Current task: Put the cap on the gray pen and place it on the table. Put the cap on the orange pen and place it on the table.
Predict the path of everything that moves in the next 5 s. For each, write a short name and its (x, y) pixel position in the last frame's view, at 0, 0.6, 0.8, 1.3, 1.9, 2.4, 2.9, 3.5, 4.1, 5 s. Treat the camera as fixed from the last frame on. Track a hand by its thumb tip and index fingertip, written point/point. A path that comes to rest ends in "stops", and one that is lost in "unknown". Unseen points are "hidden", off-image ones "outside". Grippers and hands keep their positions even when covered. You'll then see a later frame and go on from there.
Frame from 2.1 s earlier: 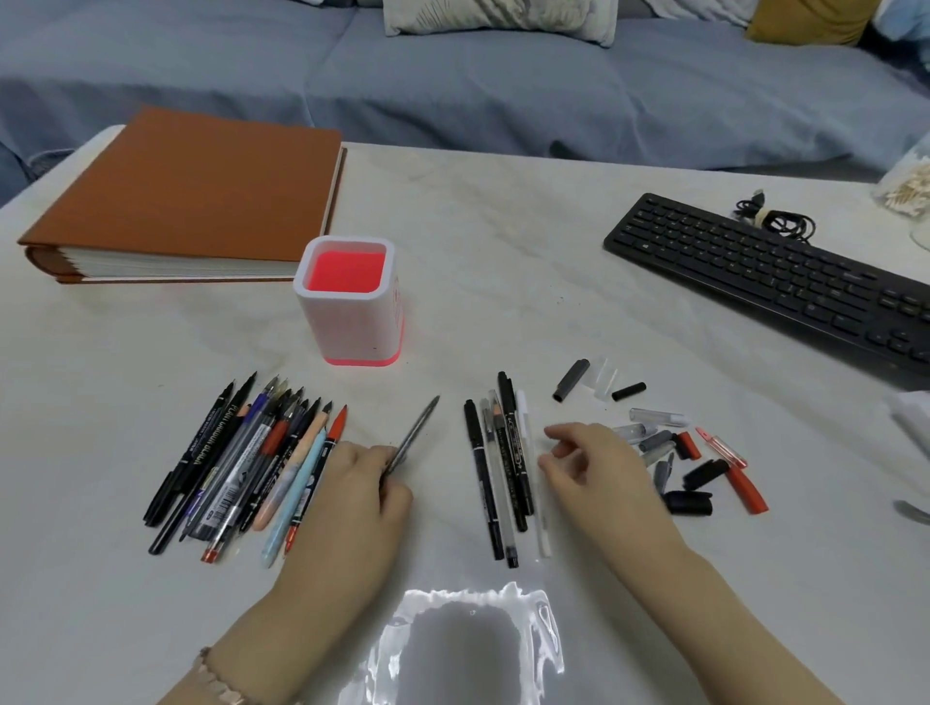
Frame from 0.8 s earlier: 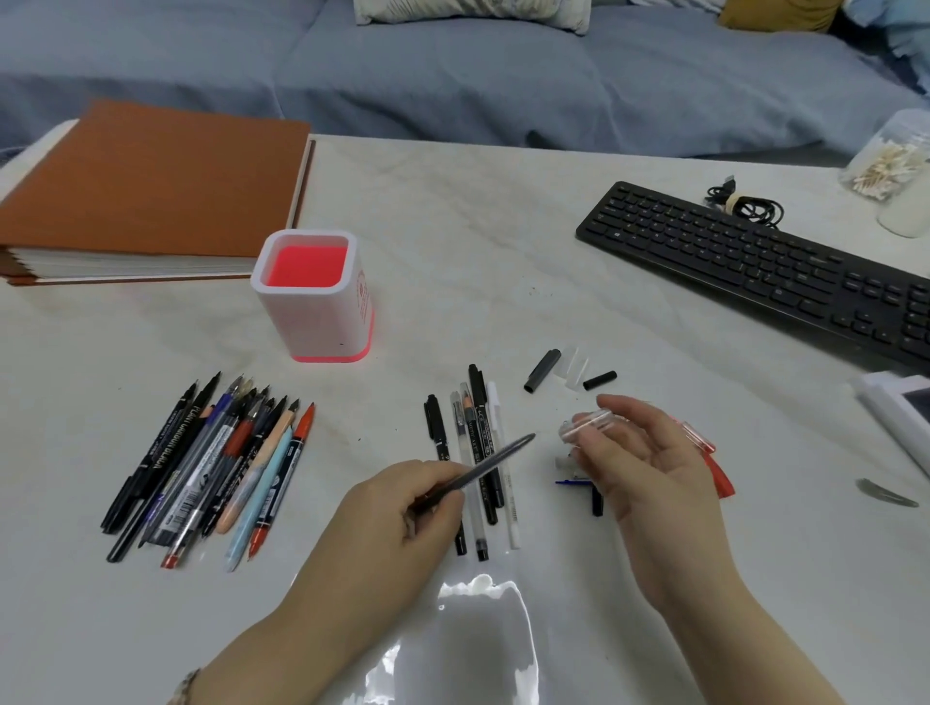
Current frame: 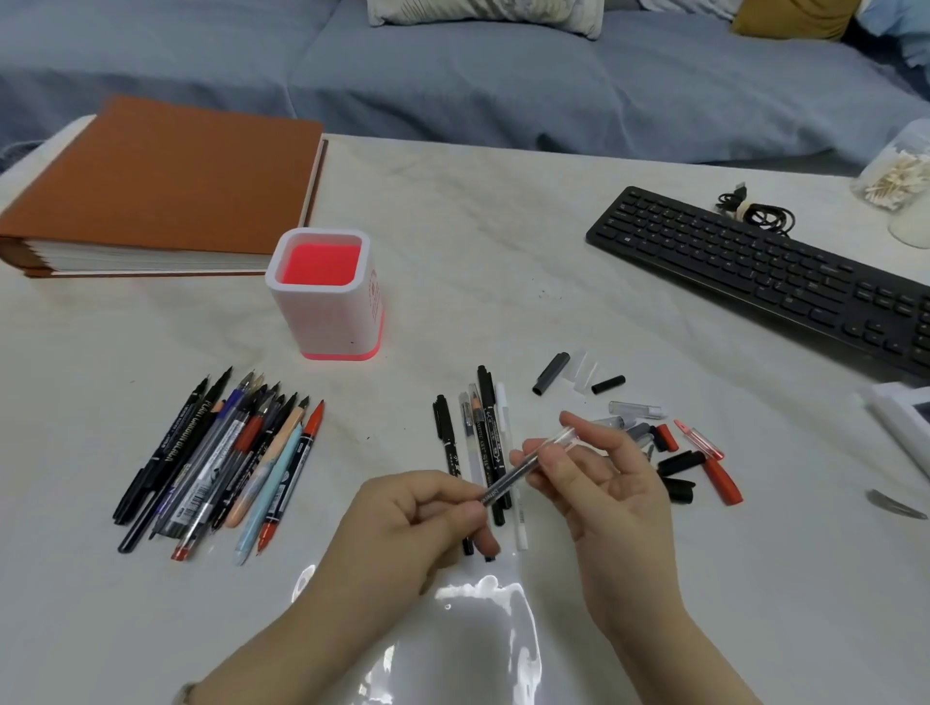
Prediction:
gray pen: (503, 484) (490, 492) (500, 516) (503, 524) stops
clear pen cap: (552, 443) (490, 395) hidden hidden hidden hidden hidden hidden hidden hidden
orange twin-tip marker: (292, 475) (292, 475) (313, 429) (436, 440) (496, 457) (499, 476) (495, 487) (510, 491) (469, 474) (449, 451)
large orange cap: (722, 481) (722, 481) (722, 481) (722, 481) (678, 461) (626, 478) (608, 445) (552, 479) (488, 411) (373, 436)
small orange cap: (667, 438) (667, 438) (667, 438) (667, 438) (667, 438) (667, 438) (667, 438) (667, 438) (638, 452) (575, 484)
left hand: (473, 510)/(497, 515) (331, 476)/(336, 463) (305, 494)/(307, 478) (427, 441)/(447, 421) (498, 453)/(521, 460) (506, 478)/(535, 484) (504, 489)/(529, 496) (526, 503)/(526, 478) (480, 449)/(494, 436) (415, 429)/(400, 430)
right hand: (546, 460)/(556, 421) (477, 420)/(486, 377) (470, 424)/(468, 397) (622, 484)/(602, 466) (669, 477)/(654, 461) (602, 503)/(619, 451) (615, 453)/(610, 415) (557, 478)/(558, 459) (658, 410)/(640, 404) (551, 496)/(549, 475)

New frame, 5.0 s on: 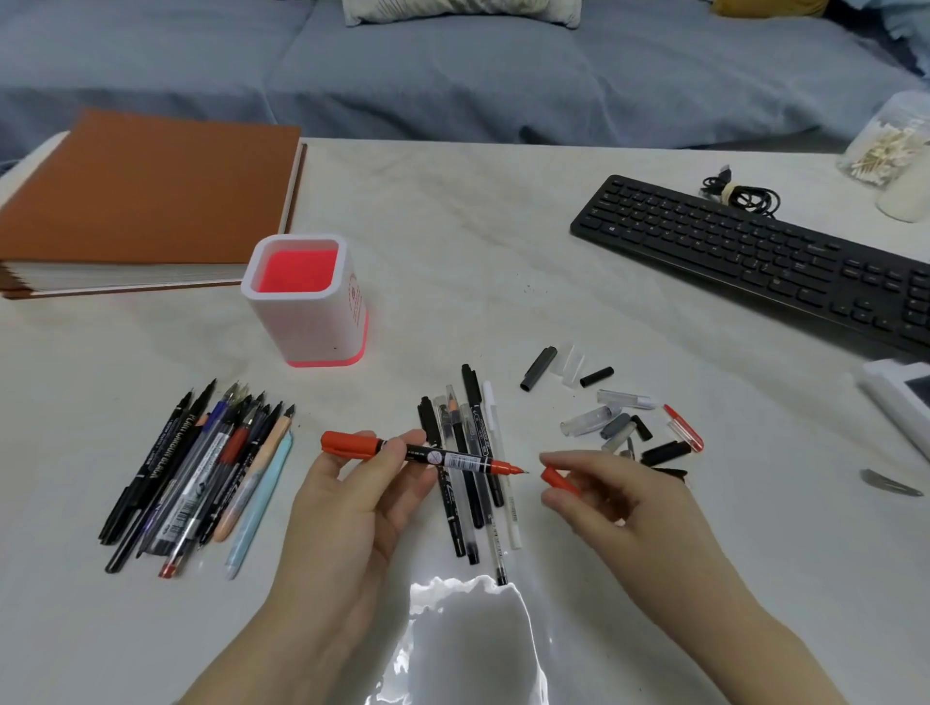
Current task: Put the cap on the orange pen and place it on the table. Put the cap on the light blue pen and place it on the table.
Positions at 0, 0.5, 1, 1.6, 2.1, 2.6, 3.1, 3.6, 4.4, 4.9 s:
orange twin-tip marker: (429, 455) (436, 468) (467, 515) (439, 500) (424, 458) (458, 437) (467, 441) stops
large orange cap: (350, 443) (355, 453) (388, 529) (379, 482) (373, 452) (446, 386) (455, 383) stops
small orange cap: (559, 481) (546, 484) (545, 500) (510, 500) (499, 500) (489, 500) (480, 500) stops
light blue pen: (260, 503) (260, 503) (260, 503) (260, 503) (260, 503) (344, 458) (434, 462) (432, 465) (456, 487) (499, 502)
translucent cap with gray tip: (586, 422) (586, 422) (586, 422) (586, 422) (586, 422) (586, 422) (586, 422) (585, 416) (588, 426) (570, 470)
left hand: (396, 434)/(380, 436) (408, 447)/(394, 448) (442, 509)/(464, 508) (421, 494)/(415, 478) (318, 487)/(304, 468) (344, 462)/(356, 427) (433, 464)/(449, 457) (433, 466)/(448, 457) (471, 498)/(485, 475) (509, 514)/(522, 500)
right hand: (536, 494)/(531, 473) (522, 497)/(525, 490) (526, 504)/(508, 516) (491, 503)/(481, 502) (478, 456)/(471, 456) (479, 457)/(483, 423) (583, 456)/(578, 441) (609, 404)/(588, 387) (588, 418)/(562, 411) (554, 473)/(522, 475)

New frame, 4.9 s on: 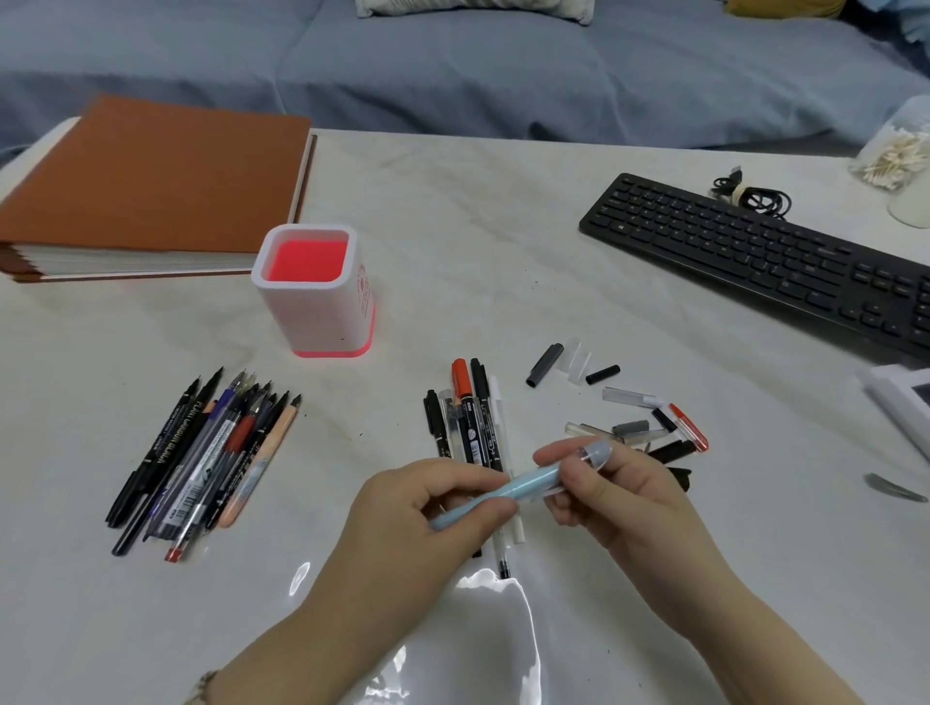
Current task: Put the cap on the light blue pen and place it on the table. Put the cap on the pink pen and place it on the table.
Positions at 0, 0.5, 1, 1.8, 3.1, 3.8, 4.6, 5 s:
light blue pen: (509, 493) (460, 473) (447, 472) (465, 491) (359, 460) (398, 451) stops
translucent cap with gray tip: (578, 464) (588, 424) (563, 438) (563, 438) (563, 438) (573, 438) (586, 438) (559, 470)
translucent cap with white tip: (631, 397) (624, 391) (619, 385) (567, 469) (430, 386) (416, 416) stops
pink pen: (260, 462) (260, 462) (260, 462) (260, 462) (284, 426) (423, 444) (470, 479) (484, 492)
left hand: (516, 507)/(530, 492) (460, 479)/(472, 479) (448, 483)/(462, 480) (487, 509)/(502, 486) (278, 480)/(278, 478) (418, 453)/(441, 459) (474, 485)/(505, 476) (483, 505)/(503, 498)
right hand: (561, 467)/(530, 468) (588, 415)/(584, 408) (636, 388)/(630, 391) (597, 457)/(555, 452) (406, 398)/(394, 398) (571, 457)/(568, 434) (595, 411)/(573, 441) (521, 444)/(531, 488)

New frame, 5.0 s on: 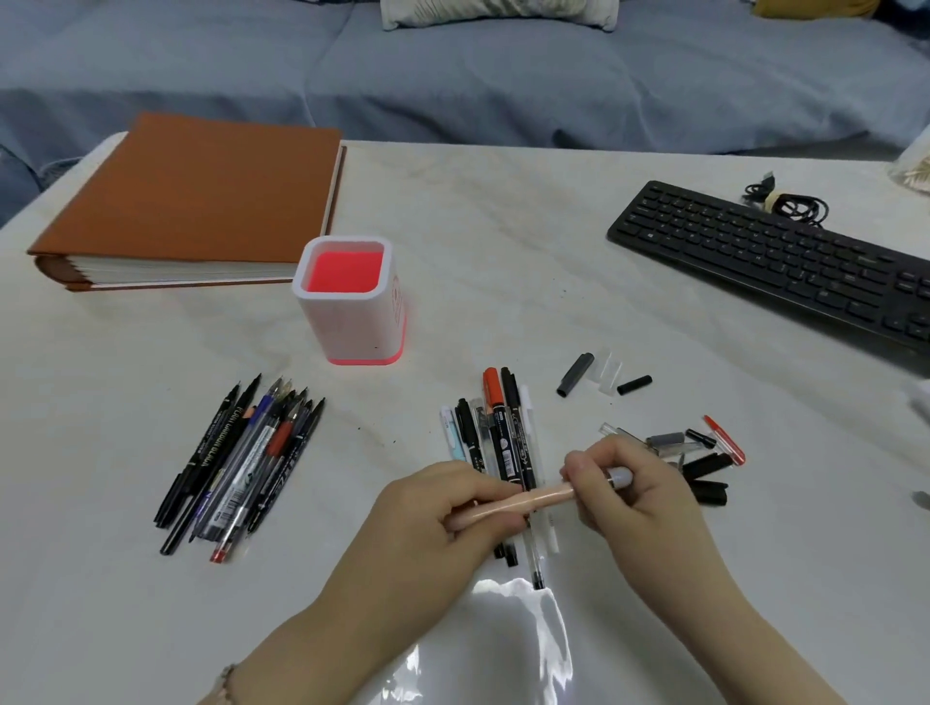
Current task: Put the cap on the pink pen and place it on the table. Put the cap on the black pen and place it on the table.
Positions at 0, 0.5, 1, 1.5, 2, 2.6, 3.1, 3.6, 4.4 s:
translucent cap with gray tip: (599, 483) (543, 442) (511, 383) (484, 417) stops
pink pen: (523, 503) (470, 477) (502, 465) (501, 505) stops
black twin-tip marker: (288, 464) (288, 464) (307, 421) (383, 438) (438, 444) (465, 463) (447, 423) (459, 441) (502, 445)
slim black cap: (634, 384) (634, 384) (634, 384) (632, 387) (631, 391) (629, 486) hidden hidden (637, 471)
short black cap: (643, 513) (643, 513) (643, 513) (643, 513) (643, 513) (636, 524) (596, 434) (570, 466) (637, 501)
left hand: (522, 517)/(545, 511) (480, 480)/(484, 495) (272, 528)/(294, 497) (376, 456)/(377, 470) (441, 443)/(451, 454) (470, 442)/(483, 439) (442, 409)/(450, 412) (463, 430)/(472, 438) (506, 433)/(515, 439)
right hand: (558, 456)/(570, 500) (478, 470)/(501, 453) (480, 386)/(495, 344) (569, 388)/(547, 372) (639, 395)/(630, 390) (635, 509)/(613, 509) (574, 446)/(575, 422) (547, 475)/(562, 461) (626, 511)/(614, 500)

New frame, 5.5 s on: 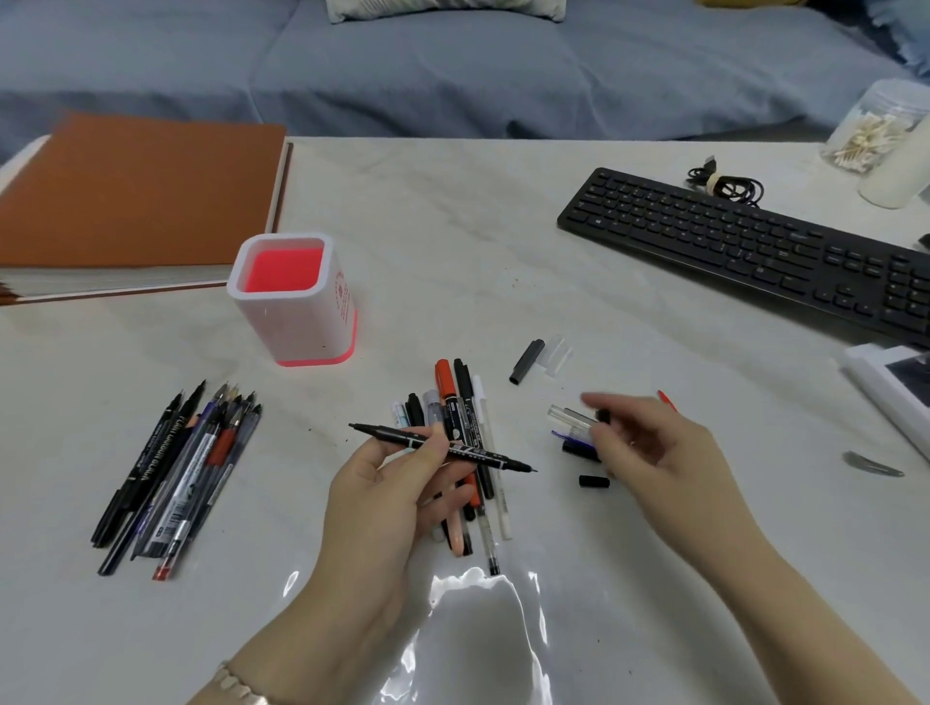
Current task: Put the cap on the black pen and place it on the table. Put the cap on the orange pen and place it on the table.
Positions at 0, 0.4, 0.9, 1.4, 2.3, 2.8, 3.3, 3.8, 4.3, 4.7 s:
black twin-tip marker: (442, 448) (437, 447) (454, 469) (434, 455) (463, 475) (471, 485) (434, 471) (384, 472) (399, 490) (399, 490)
small black marker cap: (604, 417) (559, 468) (537, 494) (467, 542) hidden hidden hidden (385, 550) (414, 558) (414, 558)
large black marker cap: (653, 442) (653, 442) (653, 442) (628, 430) (577, 407) (517, 447) (466, 434) (384, 400) (386, 427) (386, 427)
clear pen with orange grip: (196, 497) (196, 497) (196, 497) (196, 497) (196, 497) (196, 497) (196, 497) (196, 497) (242, 452) (345, 436)
left hand: (445, 430)/(448, 433) (442, 427)/(442, 434) (461, 459)/(467, 457) (435, 409)/(461, 421) (477, 483)/(492, 473) (485, 494)/(492, 506) (430, 462)/(446, 501) (216, 481)/(218, 454) (238, 517)/(223, 513) (355, 437)/(351, 443)
right hand: (590, 429)/(575, 405) (543, 478)/(555, 462) (523, 510)/(522, 501) (618, 441)/(592, 437) (577, 401)/(583, 376) (526, 434)/(528, 421) (457, 434)/(466, 403) (366, 425)/(353, 407) (420, 475)/(410, 458) (559, 444)/(542, 436)

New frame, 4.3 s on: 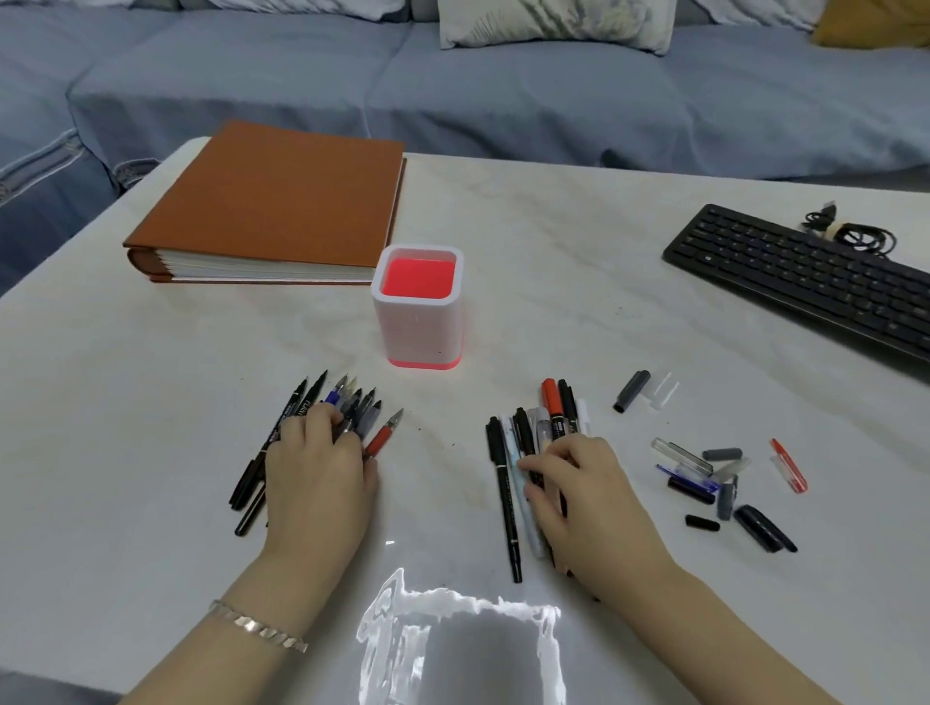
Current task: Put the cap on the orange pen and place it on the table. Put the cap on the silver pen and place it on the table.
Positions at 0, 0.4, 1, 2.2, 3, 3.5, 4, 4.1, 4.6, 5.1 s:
clear pen with orange grip: (378, 442) (508, 443) (627, 485) (687, 490) (535, 477) (542, 497) (617, 523) stops
clear cap with orange clip: (788, 465) (788, 465) (769, 458) (674, 478) (550, 400) (517, 433) (526, 427) stops
silver marker: (329, 470) (329, 470) (329, 470) (329, 470) (346, 433) (404, 432) (520, 468) (528, 474) (570, 486) (577, 492)
thick black cap with clip: (763, 529) (763, 529) (763, 529) (763, 529) (763, 529) (763, 529) (763, 529) (763, 529) (761, 487) (657, 435)
left hand: (352, 502)/(343, 496) (481, 443)/(476, 448) (557, 483)/(561, 486) (610, 505)/(625, 491) (351, 453)/(350, 435) (403, 441)/(406, 414) (520, 467)/(538, 452) (528, 470)/(546, 455) (568, 486)/(596, 485) (583, 496)/(608, 484)
right hand: (531, 488)/(518, 471) (673, 479)/(653, 469) (775, 462)/(752, 449) (652, 475)/(644, 473) (534, 411)/(528, 370) (533, 479)/(517, 471) (695, 449)/(683, 443) (715, 462)/(706, 459) (739, 488)/(729, 444) (645, 417)/(644, 399)

